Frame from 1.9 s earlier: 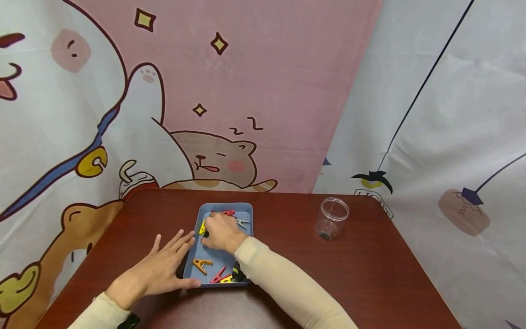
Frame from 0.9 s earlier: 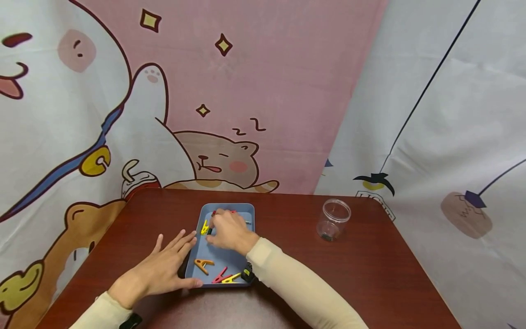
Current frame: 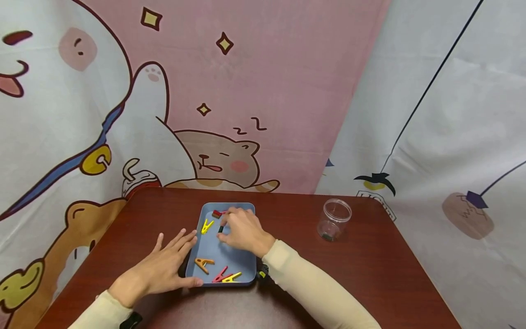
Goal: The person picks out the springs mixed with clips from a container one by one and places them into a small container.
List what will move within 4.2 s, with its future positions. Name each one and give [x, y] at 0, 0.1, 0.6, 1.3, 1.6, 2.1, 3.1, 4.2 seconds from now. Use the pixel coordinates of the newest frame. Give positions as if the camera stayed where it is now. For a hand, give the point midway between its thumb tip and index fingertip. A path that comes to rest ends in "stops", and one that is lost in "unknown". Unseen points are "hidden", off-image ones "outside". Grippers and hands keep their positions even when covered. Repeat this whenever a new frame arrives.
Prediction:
dark green spring: [221, 229] [222, 229] [230, 229] [246, 227] [250, 227] [263, 222] [291, 210] [319, 200]
right hand: [224, 231] [226, 231] [233, 231] [251, 230] [254, 230] [267, 227] [296, 212] [324, 203]

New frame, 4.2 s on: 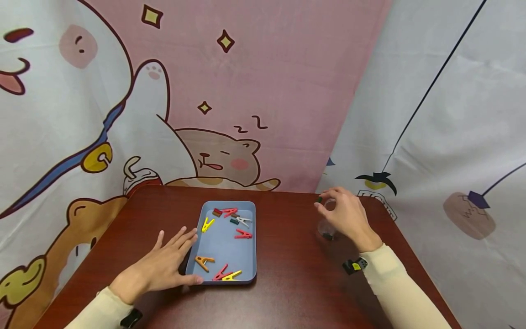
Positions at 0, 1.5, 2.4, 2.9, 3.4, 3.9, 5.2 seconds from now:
dark green spring: [320, 199] [332, 203] hidden hidden hidden hidden hidden
right hand: [324, 202] [337, 205] [336, 203] [335, 202] [322, 202] [301, 202] [248, 210]

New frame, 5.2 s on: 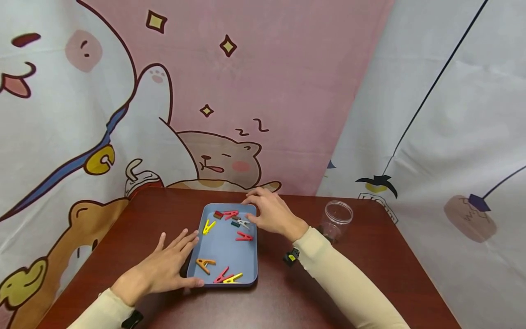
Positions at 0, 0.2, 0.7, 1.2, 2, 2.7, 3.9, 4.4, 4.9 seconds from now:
brown spring: [218, 216] [218, 216] [218, 216] [218, 216] [218, 215] [219, 214] [222, 214] [225, 216] [230, 217]
right hand: [250, 212] [243, 213] [232, 214] [225, 216] [221, 217] [220, 217] [224, 217] [229, 219] [234, 221]

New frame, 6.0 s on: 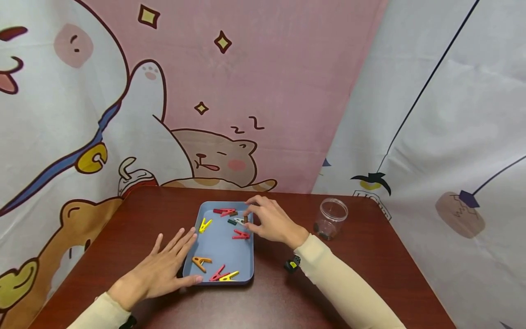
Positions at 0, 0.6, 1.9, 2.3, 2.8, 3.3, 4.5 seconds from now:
brown spring: [246, 218] [261, 217] [300, 204] [311, 200] [321, 201] [327, 203] hidden
right hand: [250, 223] [266, 221] [303, 206] [315, 203] [327, 203] [333, 206] [335, 205]

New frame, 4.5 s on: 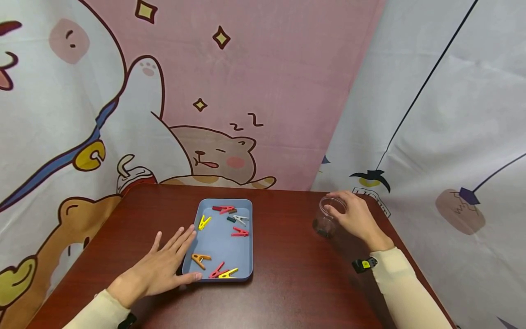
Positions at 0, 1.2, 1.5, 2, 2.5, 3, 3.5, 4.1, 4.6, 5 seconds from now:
right hand: [334, 202] [327, 203] [319, 204] [286, 205] [260, 202] [242, 201] [229, 203] [223, 209] stops

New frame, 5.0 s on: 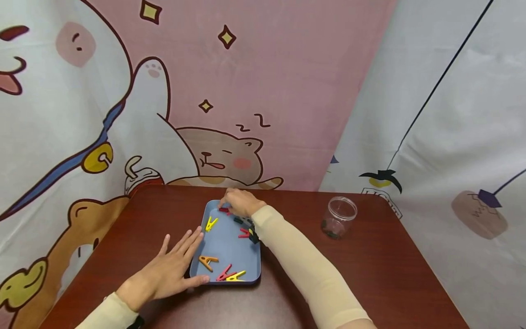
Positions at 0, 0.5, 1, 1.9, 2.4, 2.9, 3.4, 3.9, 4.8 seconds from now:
red spring: [224, 210] [223, 213] [220, 214] [219, 211] [220, 210] [226, 214] [236, 217] [254, 220] [294, 221]
right hand: [228, 210] [229, 212] [226, 215] [225, 213] [227, 211] [232, 215] [245, 219] [261, 221] [299, 223]

